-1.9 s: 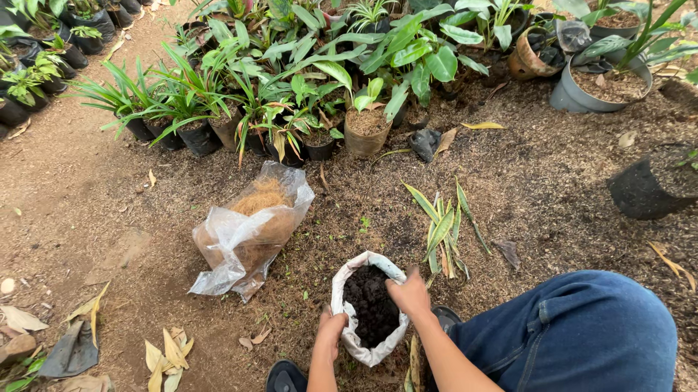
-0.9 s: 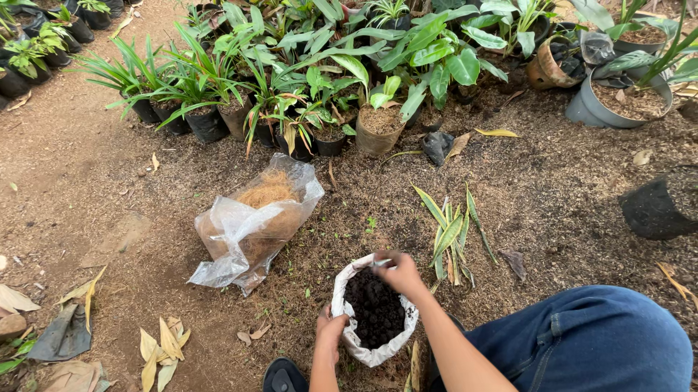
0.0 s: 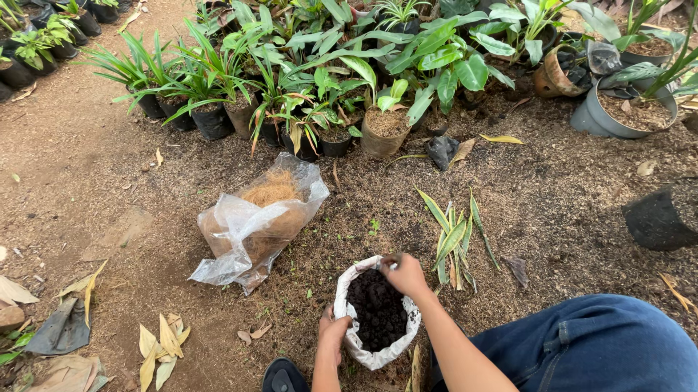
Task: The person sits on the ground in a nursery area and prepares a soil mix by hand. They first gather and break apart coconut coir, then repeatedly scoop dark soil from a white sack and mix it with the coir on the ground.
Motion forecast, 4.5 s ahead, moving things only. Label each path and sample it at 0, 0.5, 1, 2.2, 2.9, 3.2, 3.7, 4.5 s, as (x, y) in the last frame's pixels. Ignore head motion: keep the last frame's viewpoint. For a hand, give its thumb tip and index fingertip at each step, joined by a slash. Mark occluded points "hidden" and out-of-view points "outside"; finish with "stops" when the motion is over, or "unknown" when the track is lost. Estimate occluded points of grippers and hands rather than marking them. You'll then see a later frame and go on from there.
left hand: (350, 322)/(336, 305) (350, 323)/(337, 306) (351, 322)/(337, 304) (352, 323)/(338, 306) (352, 324)/(347, 311) stops
right hand: (383, 266)/(382, 260) (370, 265)/(372, 265) (388, 275)/(379, 268) (392, 251)/(396, 250) (367, 332)/(370, 324) (372, 319)/(373, 316) (413, 238)/(400, 243) (380, 293)/(382, 291)

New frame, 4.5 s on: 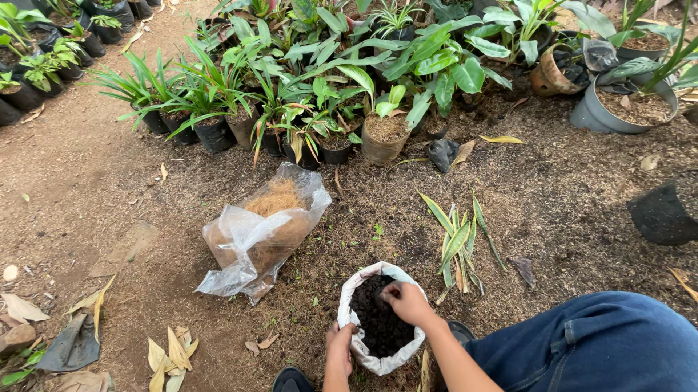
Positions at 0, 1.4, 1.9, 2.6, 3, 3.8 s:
white sack of dark soil: (382, 318) (381, 320) (371, 321) (375, 318) (369, 324) (381, 324)
left hand: (355, 329)/(352, 321) (368, 326)/(349, 303) (357, 308)/(345, 301) (343, 319)/(345, 315) (347, 322)/(342, 316) (345, 326)/(347, 324)
right hand: (384, 299)/(386, 296) (400, 310)/(390, 299) (374, 324)/(387, 286) (389, 311)/(393, 286) (382, 320)/(380, 286) (376, 299)/(372, 291)

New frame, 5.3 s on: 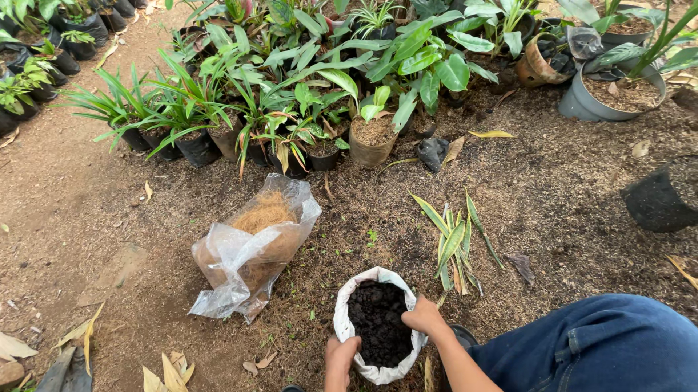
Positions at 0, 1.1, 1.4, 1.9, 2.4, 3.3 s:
white sack of dark soil: (380, 324) (377, 336) (375, 324) (372, 331) (380, 336) (375, 311)
left hand: (357, 339)/(353, 334) (354, 354)/(354, 346) (329, 346)/(333, 346) (316, 346)/(316, 350) (341, 345)/(333, 339) (309, 326)/(304, 320)
right hand: (409, 315)/(423, 296) (408, 324)/(401, 317) (427, 309)/(424, 313) (425, 295)/(419, 299) (416, 303)/(416, 295) (437, 289)/(440, 282)

